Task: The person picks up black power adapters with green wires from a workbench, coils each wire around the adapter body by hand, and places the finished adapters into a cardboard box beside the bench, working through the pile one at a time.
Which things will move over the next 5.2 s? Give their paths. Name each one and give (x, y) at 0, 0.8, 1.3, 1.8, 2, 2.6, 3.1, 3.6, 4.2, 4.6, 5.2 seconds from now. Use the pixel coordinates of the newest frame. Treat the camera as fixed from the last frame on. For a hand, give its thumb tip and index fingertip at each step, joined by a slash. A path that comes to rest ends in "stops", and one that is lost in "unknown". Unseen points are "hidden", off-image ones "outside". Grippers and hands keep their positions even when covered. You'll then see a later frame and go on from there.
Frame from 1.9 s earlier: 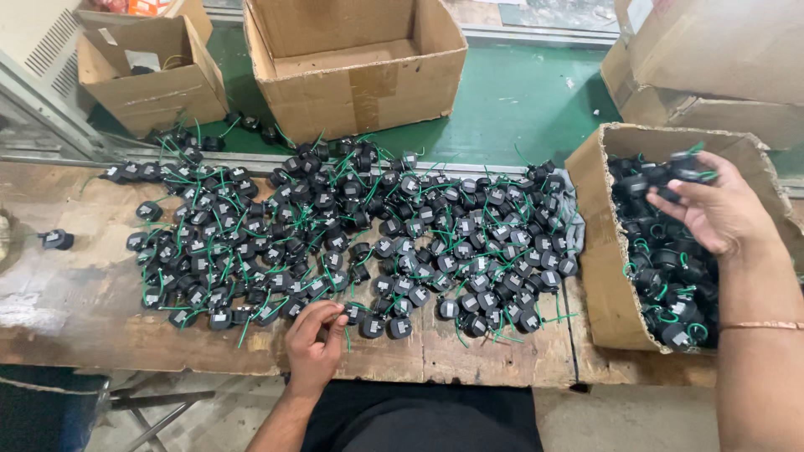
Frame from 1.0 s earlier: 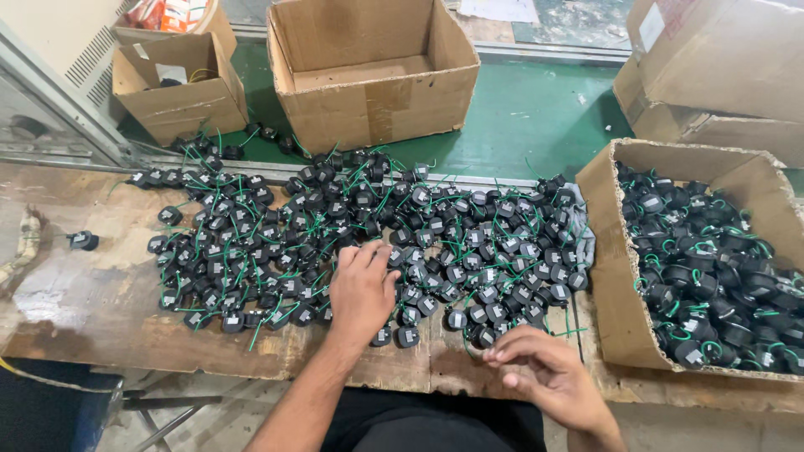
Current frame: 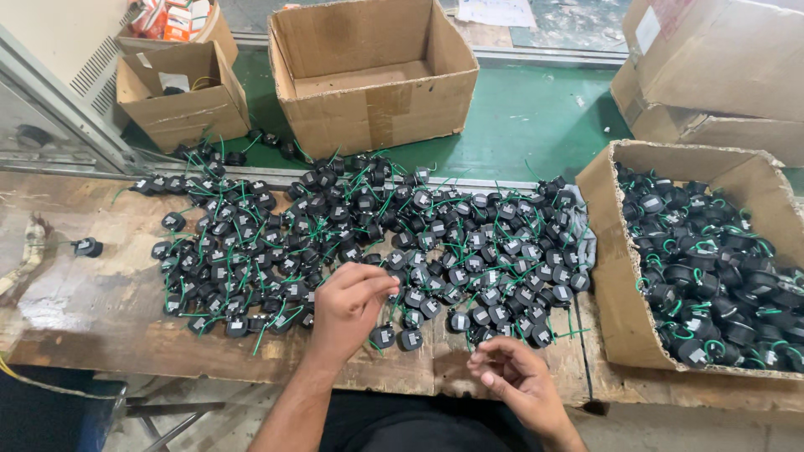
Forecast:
black adapter with green wire: hidden (457, 357) (453, 370) (475, 366) (475, 367) (464, 371) (460, 359) hidden hidden hidden hidden
black adapter with green wire: hidden hidden hidden hidden hidden hidden (426, 313) (463, 366) (453, 367) (462, 362) (468, 364)
left hand: (389, 287)/(393, 281) (433, 359)/(435, 351) (453, 358)/(442, 354) (426, 320)/(424, 300) (393, 287)/(389, 259) (375, 264)/(373, 259) (416, 304)/(420, 304) (437, 356)/(458, 350) (456, 358)/(440, 350) (456, 357)/(444, 332) (376, 283)/(381, 262)
right hand: (484, 376)/(481, 346) (442, 372)/(446, 346) (443, 366)/(458, 353) (453, 365)/(479, 354) (447, 361)/(465, 336) (435, 375)/(445, 353) (441, 375)/(458, 319) (446, 377)/(448, 358) (444, 374)/(448, 349) (449, 370)/(459, 344) (451, 369)/(455, 332)

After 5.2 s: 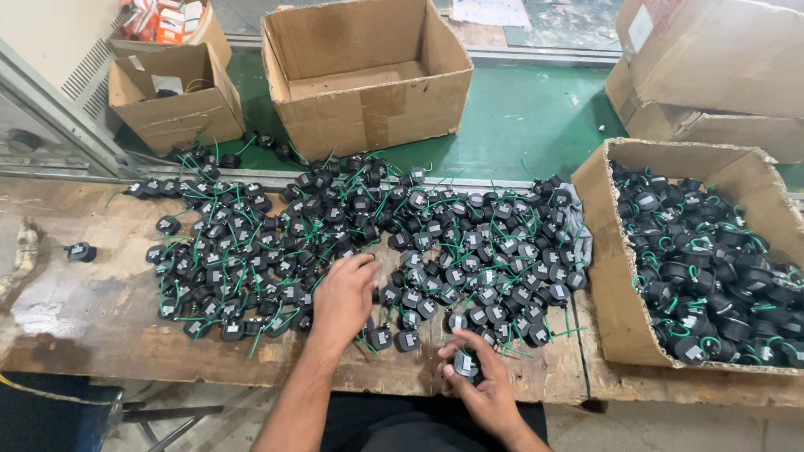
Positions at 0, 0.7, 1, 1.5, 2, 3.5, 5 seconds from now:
black adapter with green wire: hidden hidden hidden hidden (457, 373) (722, 230) hidden
left hand: (373, 284)/(378, 263) (371, 275)/(374, 243) (376, 271)/(379, 240) (370, 257)/(373, 249) (466, 350)/(466, 342) (361, 334)/(354, 320) (376, 315)/(379, 311)
right hand: (449, 370)/(453, 332) (441, 375)/(436, 371) (441, 377)/(436, 373) (443, 372)/(440, 365) (433, 381)/(441, 348) (686, 231)/(700, 214) (470, 370)/(464, 324)

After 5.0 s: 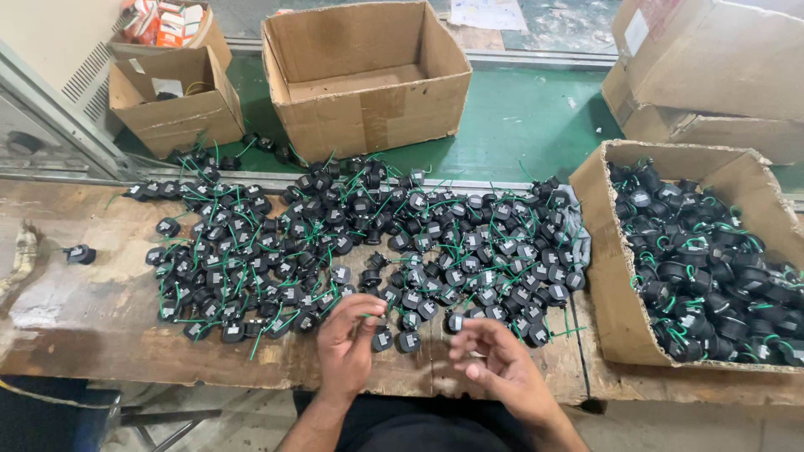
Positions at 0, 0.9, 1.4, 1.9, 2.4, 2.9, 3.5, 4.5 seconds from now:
black adapter with green wire: hidden (444, 364) (456, 360) (460, 351) hidden hidden hidden hidden
black adapter with green wire: hidden hidden hidden (409, 297) (455, 362) (452, 373) (466, 360) hidden
left hand: (376, 316)/(380, 312) (451, 352)/(432, 349) (392, 268)/(403, 256) (395, 284)/(408, 276) (443, 374)/(451, 359) (416, 330)/(407, 313) (369, 249)/(367, 243) (450, 364)/(432, 351)
right hand: (470, 371)/(464, 325) (442, 378)/(439, 349) (445, 370)/(445, 338) (441, 366)/(453, 320) (448, 375)/(449, 342) (432, 381)/(445, 362) (444, 362)/(443, 339) (435, 380)/(438, 352)

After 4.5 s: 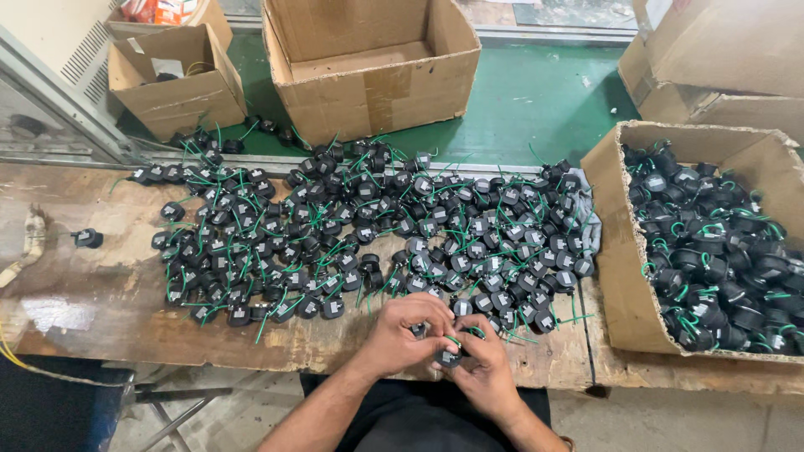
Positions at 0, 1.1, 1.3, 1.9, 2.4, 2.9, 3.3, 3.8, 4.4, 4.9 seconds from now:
black adapter with green wire: (448, 355) (490, 360) (486, 357) (478, 367) (473, 372) (477, 367) (495, 342) (505, 353) (512, 352) (511, 352)
black adapter with green wire: hidden hidden (428, 304) (456, 352) (448, 359) (454, 357) (477, 320) (490, 328) (498, 325) (503, 325)
black adapter with green wire: hidden hidden hidden hidden hidden hidden (432, 332) (464, 340) (476, 340) (477, 334)
black adapter with green wire: hidden hidden (365, 235) (365, 235) (365, 235) (365, 235) (365, 235) (365, 235) (365, 235) (392, 256)
left hand: (455, 349)/(437, 336) (375, 225)/(387, 213) (421, 283)/(432, 277) (447, 350)/(447, 336) (405, 281)/(390, 272) (334, 228)/(327, 222) (430, 306)/(425, 300) (453, 341)/(457, 331) (391, 233)/(387, 220) (371, 247)/(373, 242)
right hand: (439, 364)/(442, 337) (457, 357)/(469, 359) (464, 359)/(461, 309) (441, 369)/(455, 351) (436, 378)/(439, 349) (440, 375)/(442, 350) (483, 345)/(471, 311) (470, 345)/(478, 315) (500, 347)/(487, 314) (499, 349)/(495, 308)

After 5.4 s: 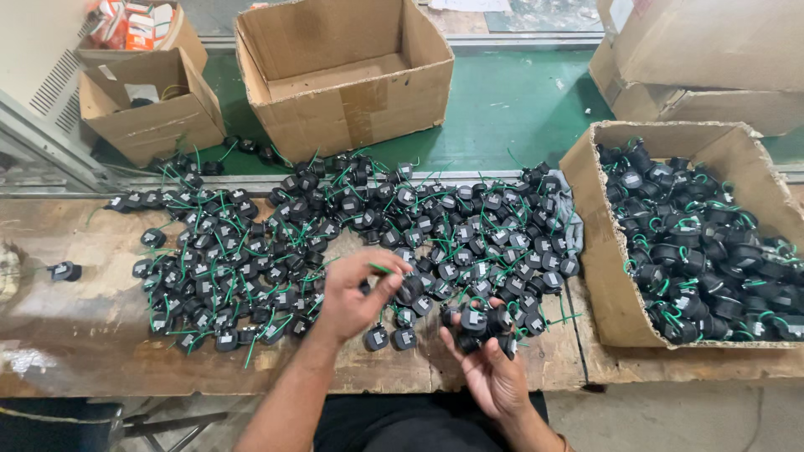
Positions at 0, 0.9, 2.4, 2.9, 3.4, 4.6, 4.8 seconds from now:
black adapter with green wire: (507, 344) (492, 368) hidden hidden hidden hidden hidden
black adapter with green wire: (499, 320) (489, 342) hidden hidden hidden hidden hidden
black adapter with green wire: (474, 320) (461, 335) hidden hidden hidden hidden hidden
black adapter with green wire: (408, 289) (451, 360) hidden hidden hidden hidden hidden
black adapter with green wire: hidden hidden hidden hidden hidden (451, 370) (441, 389)
left hand: (399, 277)/(398, 272) (453, 345)/(438, 333) (347, 314)/(353, 294) (366, 303)/(388, 291) (359, 288)/(375, 288) (446, 380)/(440, 363) (440, 372)/(425, 359)
right hand: (496, 342)/(495, 303) (461, 371)/(478, 329) (593, 283)/(593, 269) (489, 361)/(487, 353) (484, 366)/(483, 359) (438, 392)/(440, 361) (430, 401)/(433, 370)

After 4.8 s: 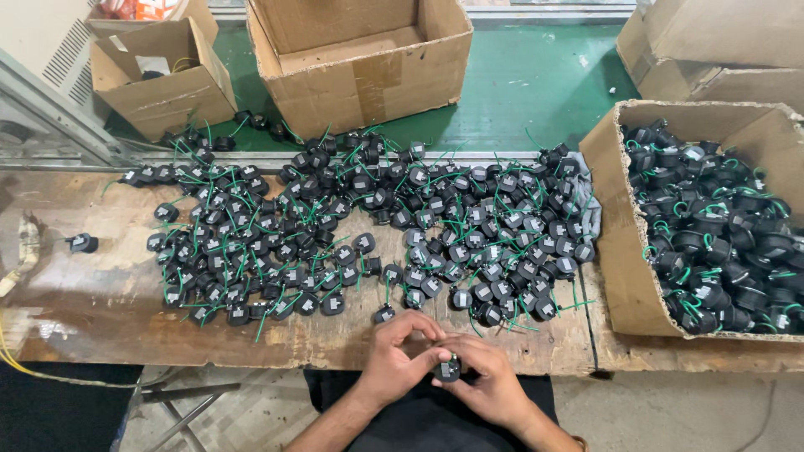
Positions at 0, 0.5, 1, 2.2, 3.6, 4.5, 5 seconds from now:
black adapter with green wire: (447, 369) (472, 352) (470, 366) hidden hidden hidden hidden
black adapter with green wire: (383, 315) (383, 314) (450, 365) (474, 353) hidden hidden hidden
black adapter with green wire: (412, 318) (412, 318) (412, 318) (408, 316) (479, 363) (484, 319) (492, 294)
black adapter with green wire: (392, 272) (392, 272) (392, 272) (392, 272) (390, 274) (457, 305) (465, 285)
left hand: (447, 353)/(433, 340) (386, 310)/(383, 285) (445, 349)/(453, 345) (402, 314)/(403, 306) (407, 287)/(408, 279) (443, 309)/(449, 297) (418, 262)/(403, 256)
right hand: (436, 381)/(440, 351) (459, 356)/(457, 331) (444, 377)/(445, 346) (458, 351)/(451, 335) (444, 367)/(467, 357) (448, 324)/(453, 295) (459, 305)/(460, 276)

